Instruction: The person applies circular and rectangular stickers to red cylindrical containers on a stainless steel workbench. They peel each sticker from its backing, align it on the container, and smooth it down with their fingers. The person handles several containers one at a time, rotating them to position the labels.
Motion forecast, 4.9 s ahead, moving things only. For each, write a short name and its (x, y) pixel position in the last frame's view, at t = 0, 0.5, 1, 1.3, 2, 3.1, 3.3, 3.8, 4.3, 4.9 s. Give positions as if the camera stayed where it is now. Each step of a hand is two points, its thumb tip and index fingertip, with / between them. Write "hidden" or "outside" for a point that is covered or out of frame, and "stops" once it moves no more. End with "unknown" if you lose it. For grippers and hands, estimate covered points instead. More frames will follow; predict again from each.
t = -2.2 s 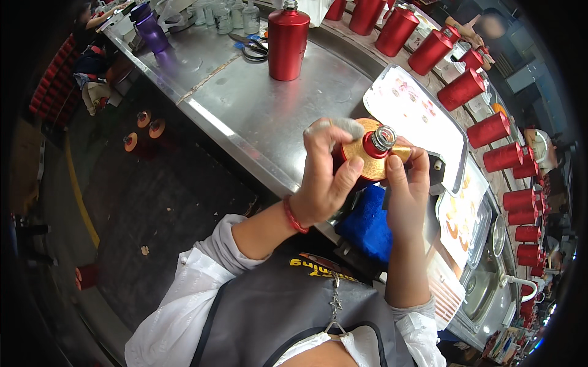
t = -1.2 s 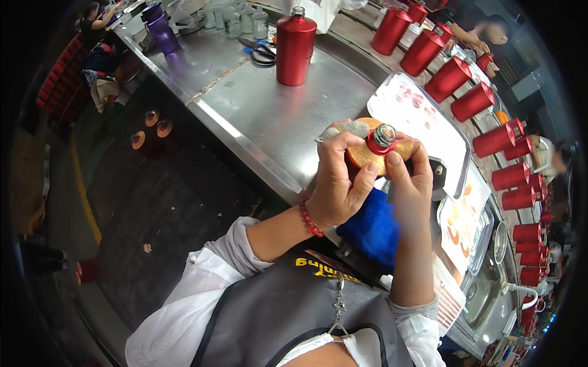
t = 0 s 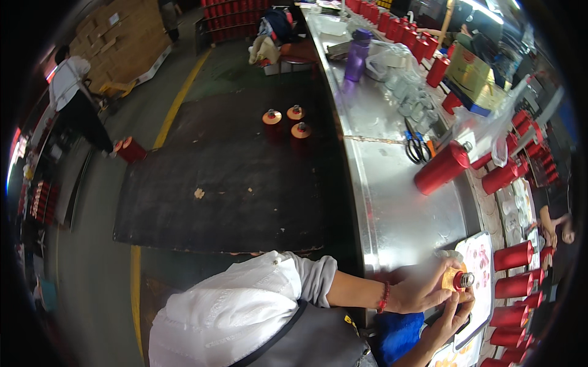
red cylindrical bottle: (446, 282) (446, 283) (443, 283) (445, 275) (445, 268) (441, 268) (441, 267) (447, 262) (449, 260) (452, 257)
gold ring sticker: (450, 280) (450, 281) (443, 285) (445, 278) (447, 270) (445, 270) (444, 270) (448, 263) (449, 260) (459, 253)
left hand: (446, 293)/(457, 264) (446, 291)/(458, 263) (437, 287)/(452, 261) (440, 280)/(454, 253) (449, 260)/(460, 246) (453, 267)/(464, 254) (449, 269)/(464, 253) (441, 277)/(468, 240) (439, 273)/(457, 245) (439, 260)/(440, 253)
right hand: (459, 294)/(465, 285) (456, 299)/(459, 292) (449, 296)/(450, 298) (458, 290)/(457, 288) (456, 285)/(460, 274) (452, 282)/(460, 269) (452, 280)/(459, 267) (444, 277)/(462, 260) (445, 273)/(466, 259) (454, 265)/(454, 266)

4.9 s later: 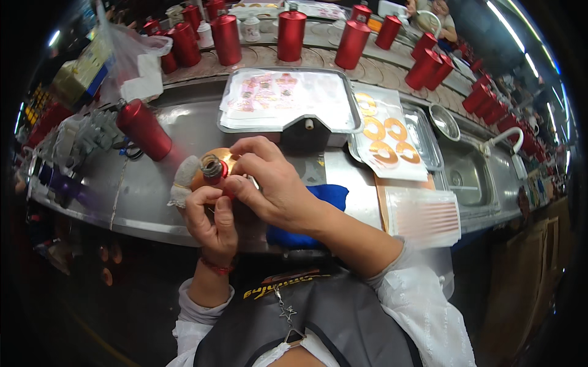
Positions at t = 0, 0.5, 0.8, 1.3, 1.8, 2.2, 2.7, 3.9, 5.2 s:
red cylindrical bottle: (221, 179) (209, 186) (222, 185) (221, 181) (218, 179) (214, 182) (217, 177) (209, 179) (218, 176)
gold ring sticker: (219, 165) (201, 186) (223, 184) (222, 180) (220, 178) (218, 177) (218, 175) (203, 178) (219, 175)
left hand: (219, 199)/(213, 192) (190, 199)/(182, 170) (208, 191)/(203, 163) (221, 190)/(203, 161) (210, 186)/(198, 157) (197, 183)/(200, 148) (216, 181)/(200, 153) (174, 196)/(180, 158) (225, 211)/(203, 186)
right hand: (227, 185)/(234, 176) (218, 184)/(226, 177) (237, 180)/(244, 177) (233, 178)/(247, 176) (241, 163)/(235, 144) (237, 196)/(230, 150) (238, 191)/(229, 149) (213, 205)/(218, 166) (231, 203)/(234, 134)

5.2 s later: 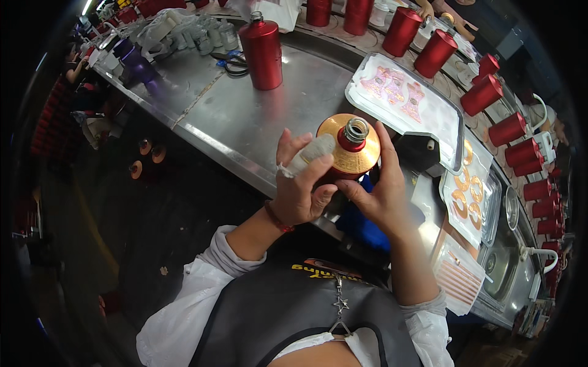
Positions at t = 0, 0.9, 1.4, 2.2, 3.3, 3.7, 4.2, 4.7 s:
red cylindrical bottle: (346, 153) (339, 151) (334, 147) (337, 135) (337, 119) (339, 113) (335, 113) (332, 109)
gold ring sticker: (348, 152) (344, 149) (341, 143) (346, 129) (341, 120) (341, 114) (339, 114) (337, 110)
green squeegee card: hidden hidden hidden hidden (374, 96) (365, 93) (371, 91) (352, 83)
left hand: (337, 191)/(331, 155) (321, 130)/(339, 110) (332, 158)/(338, 112) (357, 167)/(329, 97) (342, 144)/(322, 89) (347, 138)/(326, 89) (342, 131)/(327, 90) (339, 120)/(331, 89)
right hand: (338, 184)/(379, 123) (341, 174)/(367, 118) (345, 173)/(367, 120) (365, 173)/(363, 158) (366, 87)/(366, 74) (359, 81)/(360, 68) (361, 76)/(360, 67) (345, 73)/(345, 63)

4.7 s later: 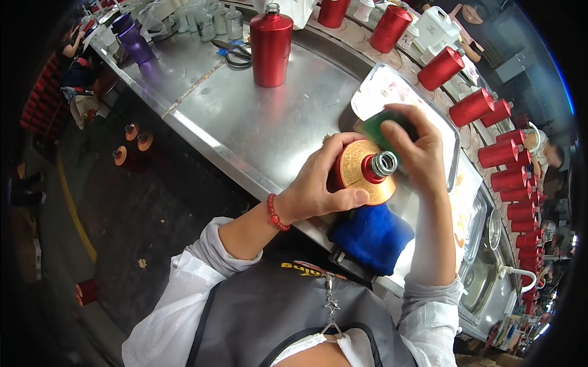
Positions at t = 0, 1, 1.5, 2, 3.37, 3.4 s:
red cylindrical bottle: (358, 175) (354, 158) (349, 149) (336, 138) (307, 96) (306, 96)
gold ring sticker: (364, 177) (360, 159) (354, 150) (341, 139) (311, 95) (310, 95)
green squeegee card: (385, 131) (371, 114) (365, 103) (342, 97) (342, 103) (332, 104)
left hand: (365, 199)/(361, 141) (350, 164)/(359, 126) (349, 160)/(350, 120) (333, 145)/(342, 112) (299, 107)/(306, 74) (299, 108)/(305, 74)
right hand: (386, 128)/(387, 112) (370, 112)/(370, 98) (356, 96)/(354, 84) (344, 90)/(342, 81) (347, 107)/(349, 95) (341, 114)/(342, 100)

